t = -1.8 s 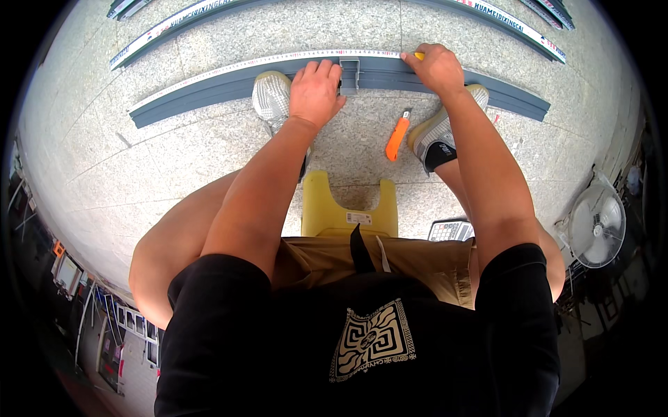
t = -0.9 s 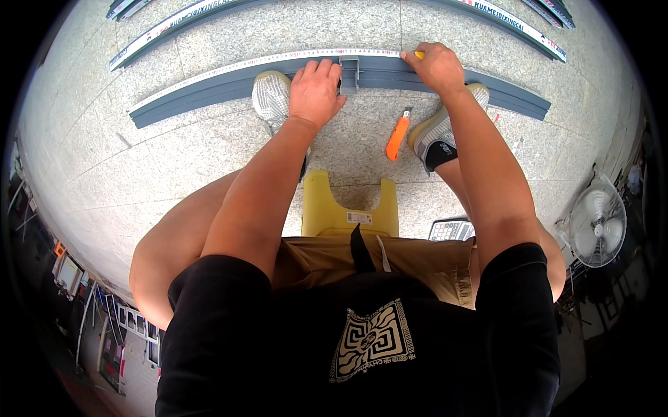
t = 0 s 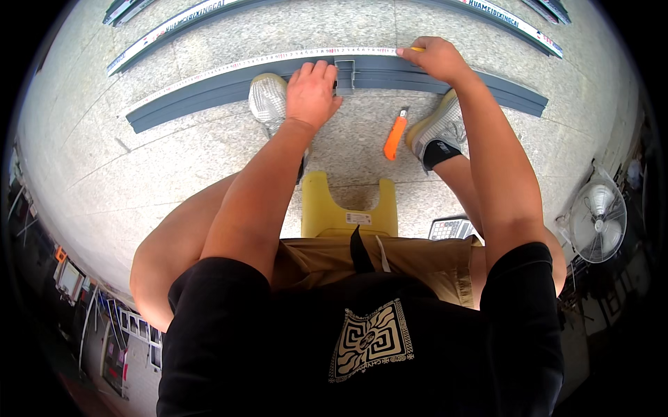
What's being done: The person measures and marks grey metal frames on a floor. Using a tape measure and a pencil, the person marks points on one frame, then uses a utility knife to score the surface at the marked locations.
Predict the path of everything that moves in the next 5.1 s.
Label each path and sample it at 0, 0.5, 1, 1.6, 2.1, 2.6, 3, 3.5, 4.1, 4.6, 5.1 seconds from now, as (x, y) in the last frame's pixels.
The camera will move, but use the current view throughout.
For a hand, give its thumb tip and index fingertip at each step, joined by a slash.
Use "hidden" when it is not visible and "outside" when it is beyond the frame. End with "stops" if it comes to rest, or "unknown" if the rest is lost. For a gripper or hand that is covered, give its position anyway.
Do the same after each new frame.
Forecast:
yellow tape measure: (417, 49) (411, 66) (378, 74) (377, 73) (376, 73) (379, 95) (347, 164) (347, 181) stops
orange utility knife: (396, 134) (396, 134) (396, 134) (396, 134) (396, 134) (396, 134) (396, 134) (404, 125) (437, 93) (398, 65) (385, 66)
left hand: (337, 95)/(332, 74) (338, 95)/(333, 75) (336, 95)/(332, 75) (338, 89)/(340, 49) stops
right hand: (397, 50)/(414, 51) (383, 57)/(398, 64) (349, 78)/(379, 66) (350, 79)/(380, 68) (347, 77)/(379, 70) (349, 97)/(378, 88) (346, 150)/(366, 139) (389, 135)/(400, 133) (406, 83)/(403, 71) (369, 46)/(367, 41) (359, 45)/(354, 39)

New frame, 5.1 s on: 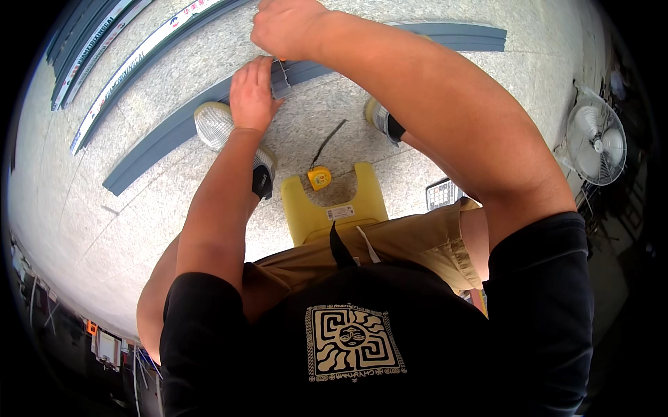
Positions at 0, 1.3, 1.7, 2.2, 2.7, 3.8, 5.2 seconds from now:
orange utility knife: (282, 59) (280, 54) outside (328, 92) (312, 106) (306, 105) (307, 127)
right hand: (279, 42)/(273, 38) (278, 41)/(274, 35) outside (323, 94)/(330, 93) (306, 114)/(317, 115) (303, 114)/(313, 116) (293, 88)/(281, 47)

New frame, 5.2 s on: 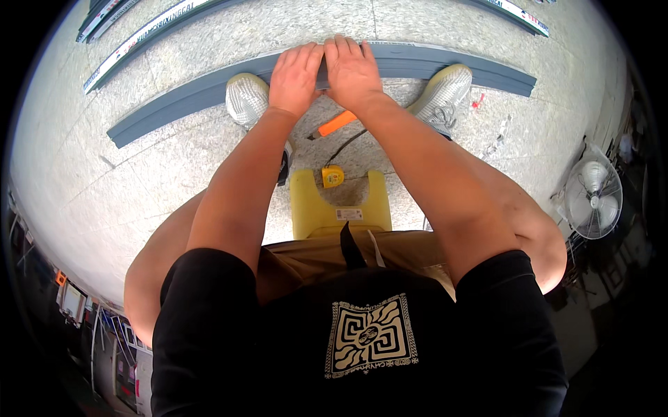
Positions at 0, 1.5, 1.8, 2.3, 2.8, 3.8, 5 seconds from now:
orange utility knife: (336, 124) (339, 119) (337, 125) (312, 114) (312, 101) (311, 126) (301, 53)
left hand: (318, 81)/(325, 44) (339, 114)/(344, 126) (332, 110)/(332, 121) (324, 115)/(310, 114) (320, 102)/(314, 99) (319, 125)/(313, 126) (301, 52)/(294, 41)

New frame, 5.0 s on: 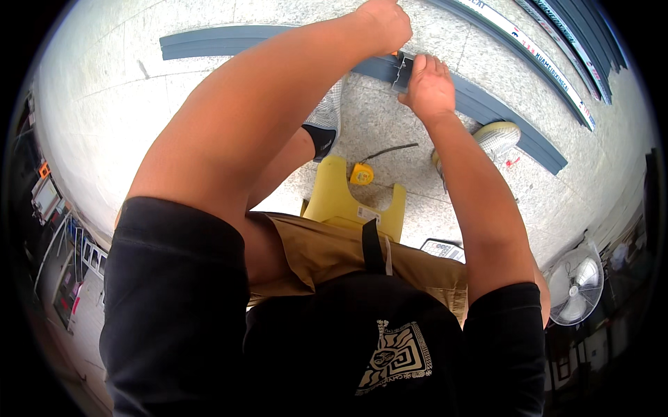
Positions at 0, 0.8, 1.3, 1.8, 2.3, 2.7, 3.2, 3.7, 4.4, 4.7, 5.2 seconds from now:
orange utility knife: (395, 52) (394, 52) (393, 51) (400, 52) (350, 52) (241, 71) (266, 99) (297, 89) (279, 112) (273, 109) (265, 115)
short metal profile offcut: (403, 74) (401, 73) (402, 73) (404, 74) (403, 76) (413, 94) (404, 158) (394, 171) (380, 149) (385, 140) (384, 137)
long grey metal frame: (387, 68) (387, 68) (387, 68) (387, 68) (387, 68) (387, 68) (387, 68) (387, 68) (387, 68) (387, 68) (403, 69)
left hand: (390, 51)/(387, 38) (417, 18)/(412, 14) (388, 39)/(383, 34) (397, 40)/(393, 36) outside (232, 75)/(236, 52) (265, 114)/(258, 74) (289, 104)/(277, 58) (272, 124)/(270, 67) (270, 121)/(279, 65) (259, 122)/(271, 67)
right hand: (403, 93)/(420, 55) (402, 91)/(420, 56) (402, 91)/(419, 57) (403, 93)/(421, 55) (403, 93)/(420, 57) (406, 105)/(424, 66) (396, 160)/(422, 131) (390, 166)/(416, 138) (378, 152)/(399, 116) (383, 142)/(406, 108) (439, 89)/(447, 61)

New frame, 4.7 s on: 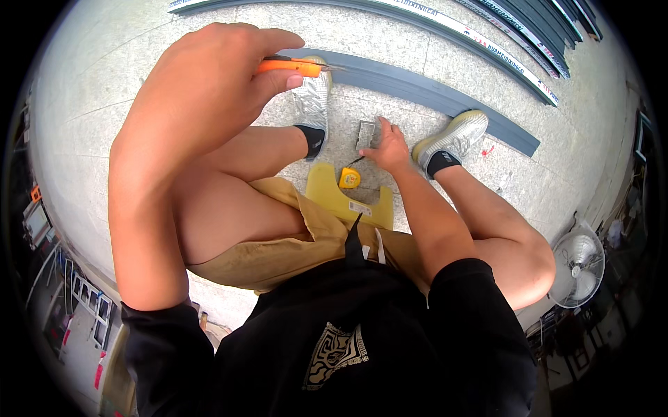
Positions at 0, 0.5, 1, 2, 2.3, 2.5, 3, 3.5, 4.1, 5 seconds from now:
orange utility knife: (286, 68) (278, 74) (273, 64) (270, 65) (269, 66) (271, 68) (269, 65) (279, 60) (309, 47) (304, 55)
long grey metal frame: (377, 76) (375, 74) (373, 65) (373, 55) (372, 65) (368, 67) (368, 70) (373, 72) (376, 79) (375, 78)
left hand: (284, 73)/(291, 40) (274, 77)/(285, 43) (271, 69)/(280, 35) (270, 70)/(276, 36) (267, 70)/(274, 37) (268, 72)/(277, 38) (268, 70)/(275, 38) (282, 64)/(289, 33) (309, 54)/(319, 22) (302, 61)/(313, 28)
right hand: (365, 148)/(382, 115) (409, 93)/(413, 68) (413, 80)/(412, 64) (411, 69)/(408, 52) (407, 74)/(402, 60) (404, 77)/(399, 63) (390, 84)/(396, 53) (406, 93)/(398, 60) (403, 100)/(395, 63) (400, 99)/(398, 61)

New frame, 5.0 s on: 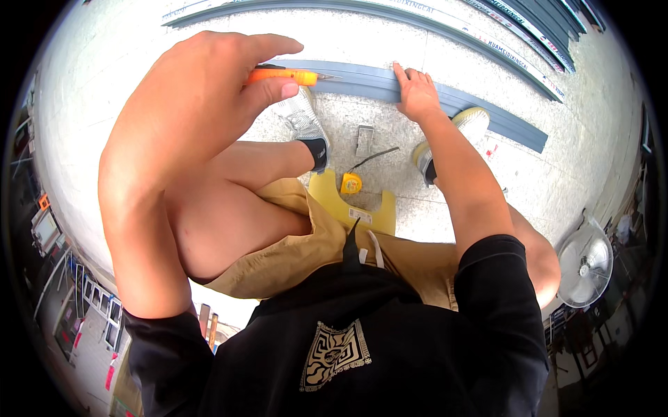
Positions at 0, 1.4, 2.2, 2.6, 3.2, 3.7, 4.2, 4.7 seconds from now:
yellow tape measure: (351, 183) (351, 183) (351, 183) (351, 183) (351, 183) (348, 185) (348, 188) (364, 176)
orange utility knife: (282, 76) (273, 85) (274, 86) (276, 85) (272, 88) (279, 92) (280, 95) (309, 90)
short metal profile offcut: (364, 141) (376, 94) (364, 84) (364, 85) (373, 85) stops
left hand: (280, 83)/(290, 46) (281, 91)/(289, 51) (267, 92)/(274, 53) (266, 91)/(276, 52) (269, 93)/(275, 55) (269, 96)/(281, 57) (272, 103)/(286, 59) (312, 96)/(314, 54)
right hand: (400, 101)/(396, 62) (382, 76)/(381, 91) (376, 62)/(380, 82) (376, 59)/(375, 79) (393, 76)/(383, 97) (351, 180)/(345, 169) (353, 183)/(350, 178) (375, 178)/(373, 164)

